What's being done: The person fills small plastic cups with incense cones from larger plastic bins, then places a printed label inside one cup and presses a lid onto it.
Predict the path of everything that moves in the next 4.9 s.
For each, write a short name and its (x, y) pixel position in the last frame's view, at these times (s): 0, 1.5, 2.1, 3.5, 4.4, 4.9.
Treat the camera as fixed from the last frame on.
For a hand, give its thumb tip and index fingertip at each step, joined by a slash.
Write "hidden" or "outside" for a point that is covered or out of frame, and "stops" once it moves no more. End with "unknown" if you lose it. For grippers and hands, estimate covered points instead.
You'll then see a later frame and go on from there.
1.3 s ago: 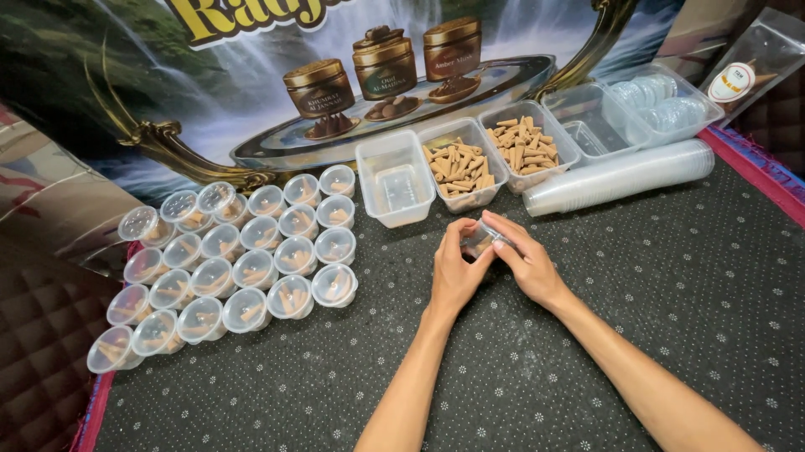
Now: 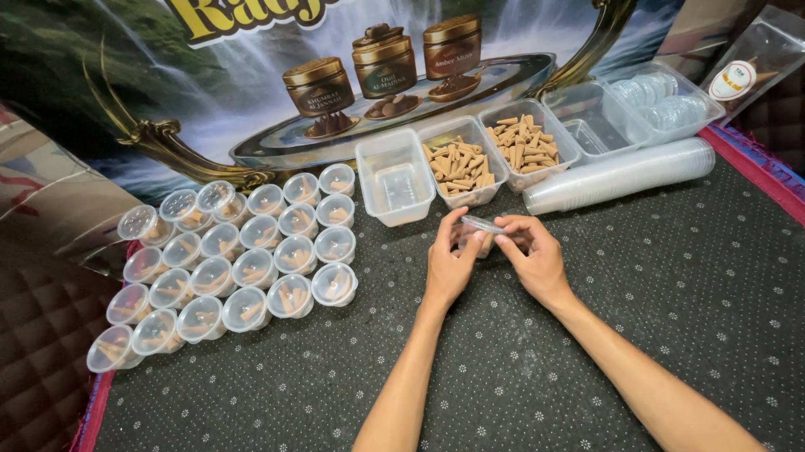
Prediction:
left hand: (481, 233)/(466, 208) (485, 229)/(467, 216) (480, 233)/(465, 215) (480, 239)/(474, 217) stops
right hand: (498, 237)/(507, 229) (503, 228)/(505, 220) (494, 242)/(495, 215) (489, 249)/(495, 224) (490, 248)/(498, 225) (487, 256)/(494, 226)

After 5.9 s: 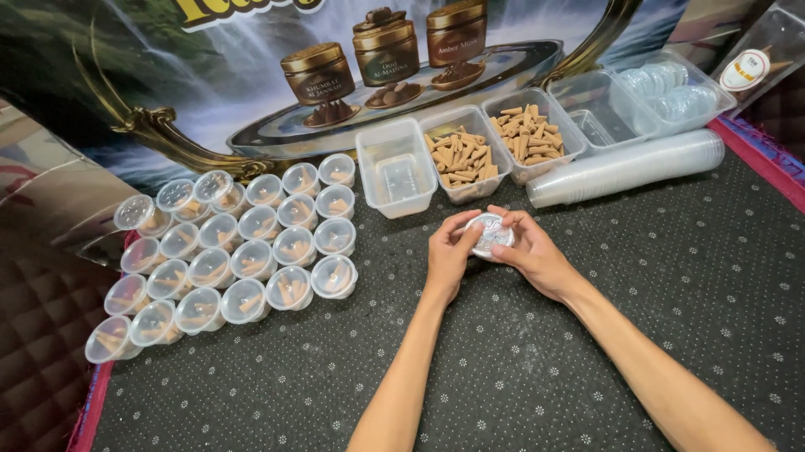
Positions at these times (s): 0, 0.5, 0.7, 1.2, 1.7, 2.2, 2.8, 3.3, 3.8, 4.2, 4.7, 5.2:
left hand: (482, 224)/(480, 213) (497, 240)/(496, 213) (493, 244)/(492, 208) (484, 228)/(479, 213) (489, 230)/(488, 214) (501, 238)/(496, 214) (483, 226)/(482, 216) (494, 234)/(496, 220) (483, 225)/(477, 213) (482, 227)/(481, 216) (495, 235)/(495, 220) (485, 229)/(477, 216)
right hand: (492, 248)/(505, 225) (482, 266)/(492, 223) (482, 266)/(495, 225) (488, 253)/(505, 226) (484, 263)/(498, 223) (485, 264)/(495, 224) (490, 251)/(499, 223) (481, 266)/(488, 223) (489, 247)/(497, 223) (487, 256)/(495, 223) (482, 266)/(487, 225) (485, 250)/(495, 227)

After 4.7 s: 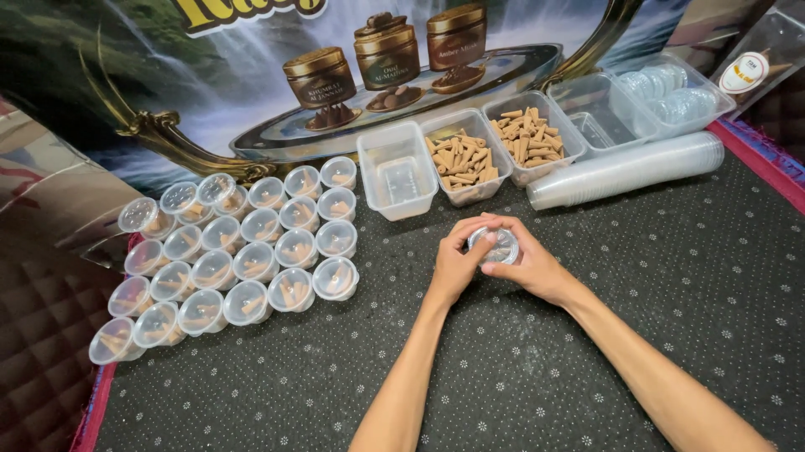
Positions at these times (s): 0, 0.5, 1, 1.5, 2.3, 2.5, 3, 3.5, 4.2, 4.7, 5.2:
small lidded plastic cup of incense cones: (494, 246) (486, 239) (492, 244) (492, 239) (493, 244) (497, 246) (489, 237) (495, 241) (494, 239) (494, 239) (473, 241)
left hand: (496, 236)/(496, 221) (486, 231)/(478, 218) (490, 231)/(487, 221) (495, 235)/(485, 209) (488, 229)/(487, 219) (490, 231)/(491, 220) (485, 227)/(478, 216) (491, 229)/(488, 216) (494, 235)/(487, 210) (490, 228)/(485, 208) (461, 207)/(471, 208)
right hand: (483, 267)/(488, 226) (486, 252)/(496, 228) (482, 264)/(490, 228) (483, 255)/(496, 228) (482, 263)/(491, 227) (483, 267)/(489, 228) (492, 244)/(501, 225) (484, 259)/(491, 218) (486, 255)/(492, 218) (485, 261)/(491, 218) (473, 258)/(481, 212)

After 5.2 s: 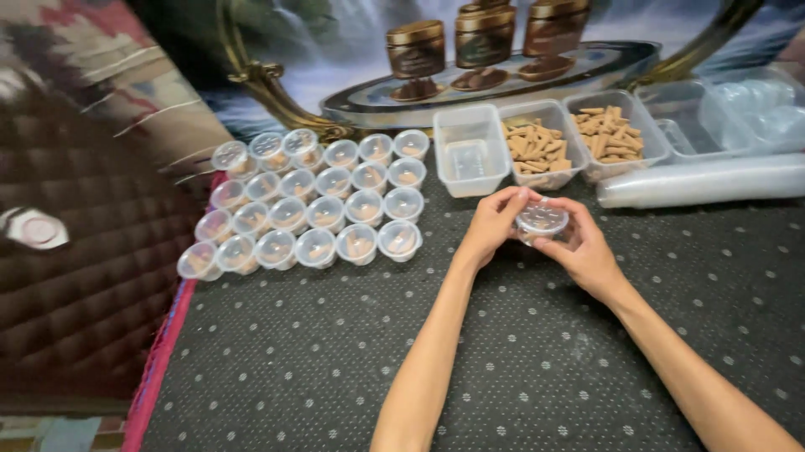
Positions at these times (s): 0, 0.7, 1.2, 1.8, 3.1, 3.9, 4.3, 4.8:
small lidded plastic cup of incense cones: (542, 222) (349, 160) (332, 141) stops
small clear plastic cup: hidden hidden hidden hidden (620, 192) (596, 196) (541, 205) (522, 206)
left hand: (532, 190)/(541, 193) (343, 169)/(330, 153) (349, 163)/(331, 149) (356, 166)/(337, 152) (625, 206)/(618, 187) (601, 213)/(598, 180) (539, 229)/(536, 194) (526, 234)/(510, 192)
right hand: (534, 242)/(549, 199) (346, 176)/(354, 145) (338, 156)/(347, 137) (338, 157)/(348, 136) (647, 205)/(646, 194) stops

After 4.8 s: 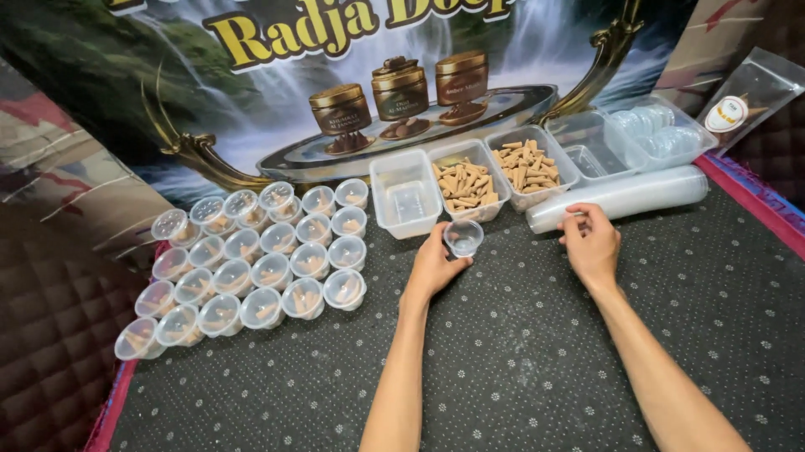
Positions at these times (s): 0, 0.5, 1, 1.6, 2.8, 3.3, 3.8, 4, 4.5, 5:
right hand: (569, 221)/(567, 212) (472, 201)/(474, 197) (458, 205)/(469, 213) (464, 206)/(466, 210) (465, 236)/(466, 236) (475, 210)/(470, 208) (450, 211)/(455, 208) (445, 211)/(449, 204) (441, 213)/(444, 197) (444, 214)/(455, 214)

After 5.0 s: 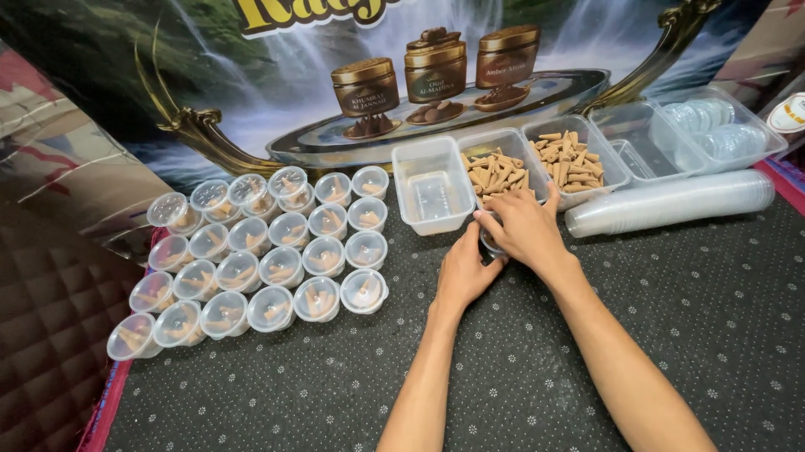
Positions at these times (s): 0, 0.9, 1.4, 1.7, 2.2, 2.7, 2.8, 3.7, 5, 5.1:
tan incense cone: hidden (490, 201) (512, 200) (500, 227) (495, 233) (493, 235) (493, 235) hidden hidden hidden
right hand: (477, 213)/(486, 212) (487, 208)/(494, 209) (511, 211)/(506, 197) (506, 227)/(501, 226) (508, 226)/(500, 224) (520, 196)/(521, 192) (507, 199)/(511, 198) (477, 205)/(480, 192) (487, 206)/(484, 199) (483, 211)/(480, 207)

